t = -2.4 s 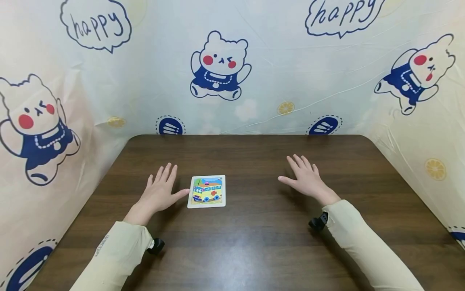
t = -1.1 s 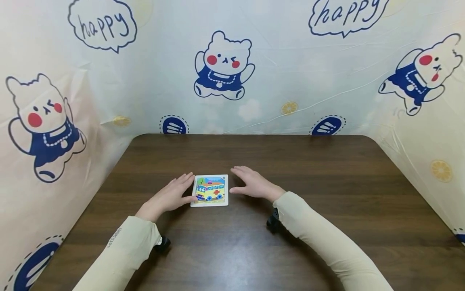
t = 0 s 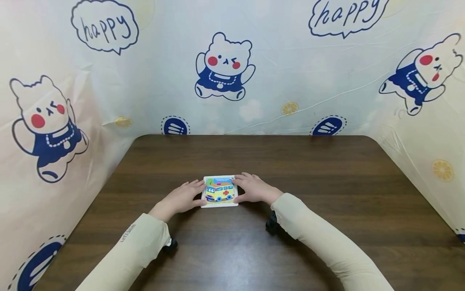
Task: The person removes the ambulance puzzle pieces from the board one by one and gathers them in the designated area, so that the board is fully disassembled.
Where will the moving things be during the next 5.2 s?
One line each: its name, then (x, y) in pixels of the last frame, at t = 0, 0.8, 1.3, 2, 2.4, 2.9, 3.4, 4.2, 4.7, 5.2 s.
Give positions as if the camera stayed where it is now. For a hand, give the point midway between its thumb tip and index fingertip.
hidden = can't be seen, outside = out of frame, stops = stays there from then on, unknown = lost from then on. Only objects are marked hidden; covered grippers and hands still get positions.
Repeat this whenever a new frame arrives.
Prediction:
white ambulance puzzle board: (219, 192) (251, 194) (257, 195) stops
green corner puzzle piece: (210, 182) (240, 185) (246, 185) (246, 185) (246, 185) (246, 185) (247, 184) (246, 183) (257, 178) (275, 176)
blue puzzle piece with red siren: (219, 181) (249, 183) (255, 184) stops
blue and orange corner puzzle piece: (229, 181) (259, 183) (265, 184) hidden hidden hidden hidden hidden (265, 185) (265, 185)
ambulance windshield puzzle piece: (211, 191) (241, 193) (247, 194) stops
left hand: (200, 195) (230, 199) unknown
right hand: (225, 191) (255, 194) (263, 194) (246, 183) (241, 186) (240, 186) (241, 183) (243, 183) (254, 177) (272, 174)

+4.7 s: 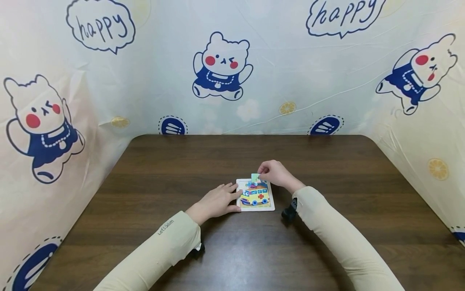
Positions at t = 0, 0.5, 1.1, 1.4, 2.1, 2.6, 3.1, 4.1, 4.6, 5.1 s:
green corner puzzle piece: (255, 178) (273, 176) (280, 181) stops
right hand: (252, 177) (270, 174) (277, 179) (278, 179) (277, 180) (277, 179) (266, 173) (244, 187) (242, 188) (243, 185)

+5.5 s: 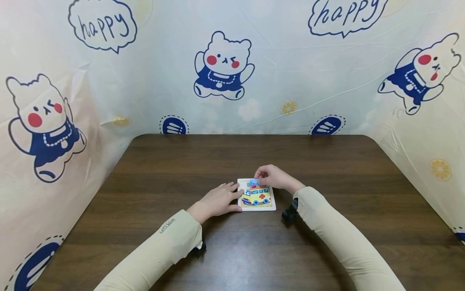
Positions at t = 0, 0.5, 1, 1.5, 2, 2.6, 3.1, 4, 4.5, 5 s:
blue puzzle piece with red siren: (254, 183) (255, 184) (255, 183) (255, 184) (255, 183) (267, 177) (289, 176) (296, 182) stops
right hand: (250, 182) (251, 182) (251, 183) (252, 182) (252, 180) (264, 175) (286, 173) (292, 179) (292, 179) (291, 175)

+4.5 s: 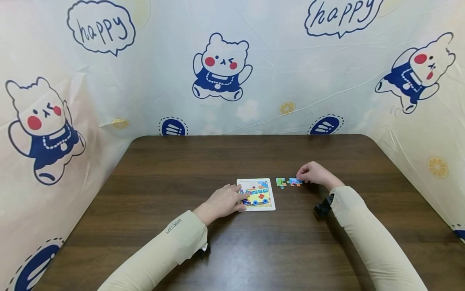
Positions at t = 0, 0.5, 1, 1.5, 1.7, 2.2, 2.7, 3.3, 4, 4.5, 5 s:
blue and orange corner puzzle piece: (263, 184) (263, 184) (263, 184) (263, 184) (263, 184) (263, 184) (263, 184) (263, 183) (264, 184) (273, 176) (289, 171)
right hand: (291, 178) (290, 175) (276, 169) (263, 173) (259, 177) (253, 188) (253, 190) (253, 186) (258, 181) (268, 173) (285, 168)

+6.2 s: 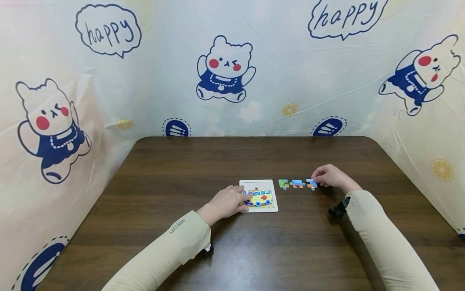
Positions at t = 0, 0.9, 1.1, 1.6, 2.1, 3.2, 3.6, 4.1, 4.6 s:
left hand: (244, 204) (244, 204) (244, 203) (240, 198) (238, 196) unknown
right hand: (307, 180) (303, 176) (295, 173) (268, 179) (247, 188) (243, 195) (244, 194) stops

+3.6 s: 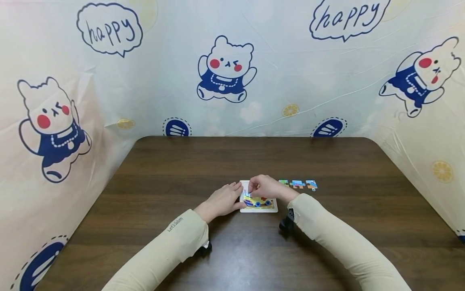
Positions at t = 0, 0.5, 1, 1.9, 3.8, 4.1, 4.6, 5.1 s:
ambulance windshield puzzle piece: (248, 194) (248, 193) (249, 193) (266, 186) (288, 195) stops
right hand: (244, 194) (244, 192) (246, 192) (263, 184) (283, 192) (283, 191) (275, 184) (262, 186)

